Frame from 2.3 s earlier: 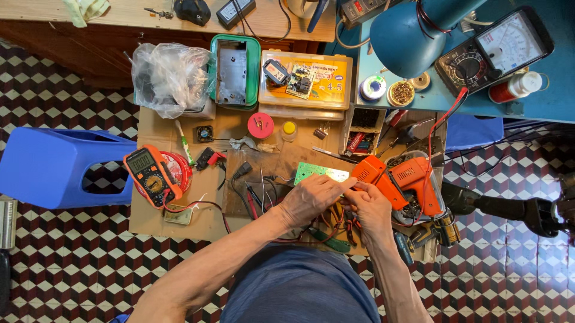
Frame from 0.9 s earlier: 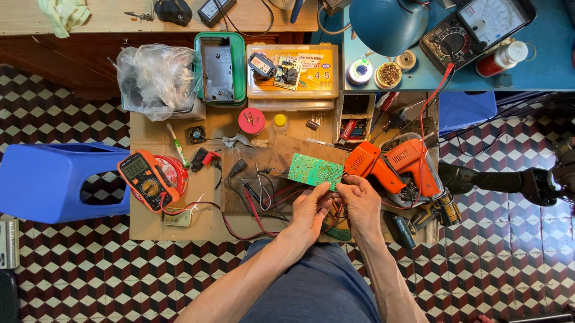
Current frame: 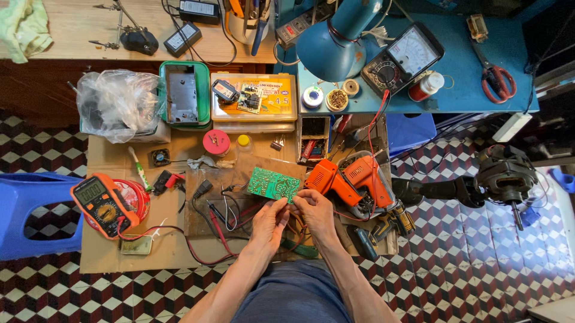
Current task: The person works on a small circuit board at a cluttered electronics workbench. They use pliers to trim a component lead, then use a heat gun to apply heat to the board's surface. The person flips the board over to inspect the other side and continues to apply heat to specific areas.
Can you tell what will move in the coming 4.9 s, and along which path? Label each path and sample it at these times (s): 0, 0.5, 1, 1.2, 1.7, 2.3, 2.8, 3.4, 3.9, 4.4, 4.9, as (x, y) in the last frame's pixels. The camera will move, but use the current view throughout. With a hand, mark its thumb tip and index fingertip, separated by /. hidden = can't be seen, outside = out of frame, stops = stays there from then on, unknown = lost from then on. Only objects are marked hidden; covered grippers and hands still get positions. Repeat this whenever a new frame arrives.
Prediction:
orange soldering gun: (327, 179) (327, 179) (327, 179) (327, 179) (327, 179) (322, 178) (338, 181) (369, 173) (451, 174) (549, 187) (385, 129)
right hand: (296, 198)/(296, 196) (342, 190)/(348, 185) (344, 176)/(343, 178) (374, 182)/(369, 185) (384, 173)/(380, 177) (338, 190)/(340, 172) (356, 196)/(357, 182) (383, 195)/(395, 172) (428, 191)/(452, 177) (560, 173)/(568, 145) (362, 133)/(365, 130)

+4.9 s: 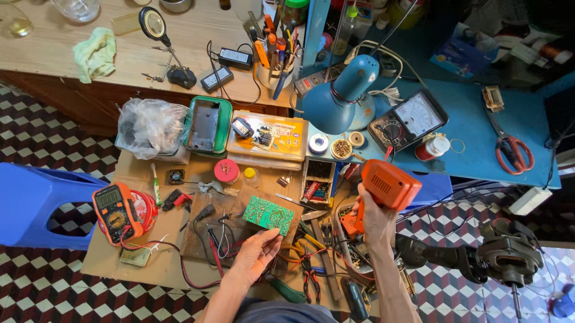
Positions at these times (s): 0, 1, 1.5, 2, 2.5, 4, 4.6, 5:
green circuit board: (269, 215) (268, 216) (268, 215) (266, 214) (262, 209) (264, 203) stops
orange soldering gun: (388, 187) (367, 187) (366, 187) (373, 182) (343, 257) (340, 251) (337, 250) (336, 249)
left hand: (272, 231)/(273, 231) (273, 231)/(275, 232) (272, 232)/(273, 232) (270, 230)/(273, 230) (267, 224)/(267, 226) (273, 216)/(272, 220) stops
right hand: (362, 186)/(366, 184) (347, 194)/(361, 185) (346, 195)/(359, 185) (346, 188)/(367, 177) (324, 266)/(330, 260) (333, 272)/(319, 258) (323, 267)/(323, 255) (327, 270)/(313, 258)

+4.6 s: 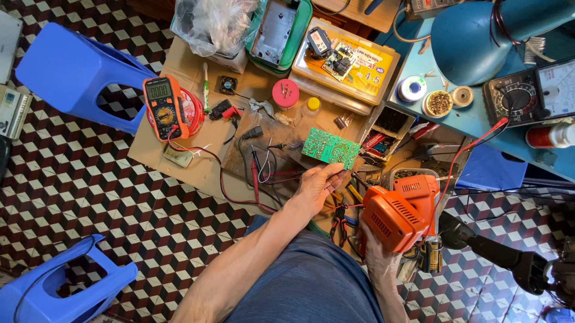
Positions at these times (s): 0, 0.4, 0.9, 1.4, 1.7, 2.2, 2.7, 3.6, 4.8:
orange soldering gun: (393, 220) (395, 219) (395, 219) (396, 219) (398, 221) (397, 219) (397, 219) (405, 223) (488, 156)
right hand: (371, 231)/(375, 219) (375, 236)/(366, 220) (366, 226)/(381, 216) (368, 229)/(377, 217) (369, 231)/(377, 221) (368, 228)/(376, 218) (366, 222)/(377, 215) (372, 220)/(375, 214) (449, 150)/(456, 147)

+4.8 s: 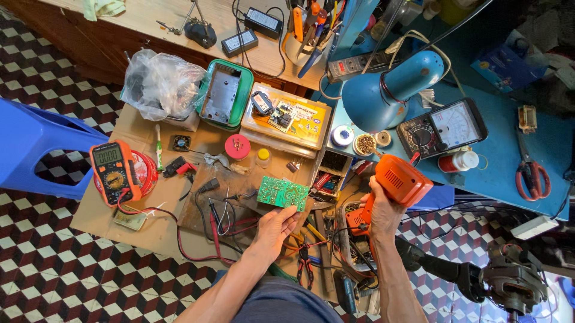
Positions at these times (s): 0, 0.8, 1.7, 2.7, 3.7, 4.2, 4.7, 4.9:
green circuit board: (283, 194) (279, 187) (282, 184) (267, 177) (292, 209) (299, 204) (310, 207) (303, 209)
orange soldering gun: (402, 181) (386, 217) (372, 245) (367, 242) (374, 257) (373, 271) (371, 308) (367, 297)
left hand: (291, 209)/(291, 210) (284, 202)/(287, 203) (285, 194)/(290, 169) (275, 177)/(267, 168) (308, 198)/(288, 195) (289, 202)/(274, 190) (314, 194)/(318, 180) (311, 199)/(316, 188)
right hand: (373, 180)/(379, 177) (354, 216)/(360, 213) (341, 243)/(343, 240) (340, 241)/(345, 235) (343, 254)/(348, 249) (344, 263)/(350, 258) (339, 289)/(348, 282) (337, 282)/(344, 275)

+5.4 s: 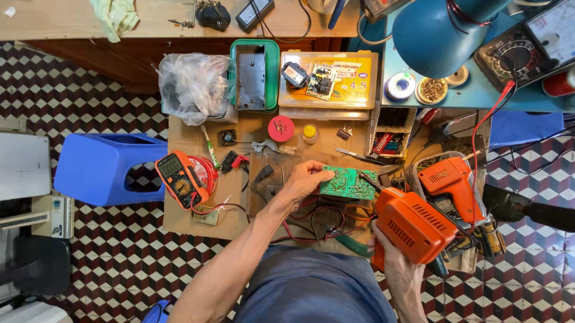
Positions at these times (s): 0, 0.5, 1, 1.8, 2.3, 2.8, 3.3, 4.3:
orange soldering gun: (413, 226) (393, 225) (388, 221) (388, 218) (387, 218) (387, 218) (387, 218) (389, 210)
right hand: (378, 228)/(378, 226) (361, 236)/(359, 232) (357, 228)/(357, 230) (356, 233)/(354, 222) (357, 227)/(358, 226) (356, 226)/(358, 226) (356, 224)/(359, 221) (358, 215)/(360, 211)

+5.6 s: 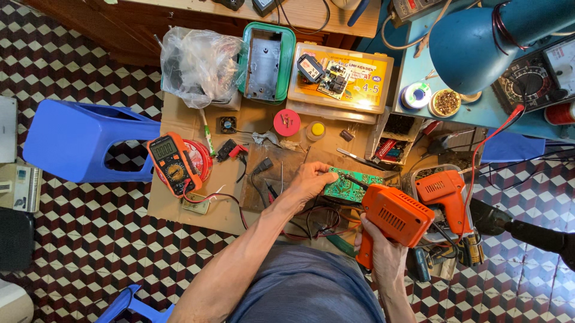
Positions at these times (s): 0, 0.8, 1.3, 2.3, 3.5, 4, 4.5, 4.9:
green circuit board: (352, 186) (353, 185) (358, 196) (366, 209) (350, 183) stops
orange soldering gun: (396, 216) (430, 230) (440, 215) (444, 222) (455, 230) (443, 203) (467, 180) (485, 168)
left hand: (335, 176)/(334, 172) (336, 173)/(334, 169) (339, 195)/(337, 185) (337, 211)/(343, 200) (327, 175)/(326, 165) (299, 163)/(300, 158) (305, 169)/(304, 163) (303, 168)/(303, 164)
right hand: (365, 218)/(366, 214) (396, 223)/(400, 214) (411, 204)/(411, 199) (422, 211)/(409, 201) (417, 232)/(423, 219) (419, 217)/(426, 209) (435, 180)/(443, 177) (450, 162)/(454, 162)

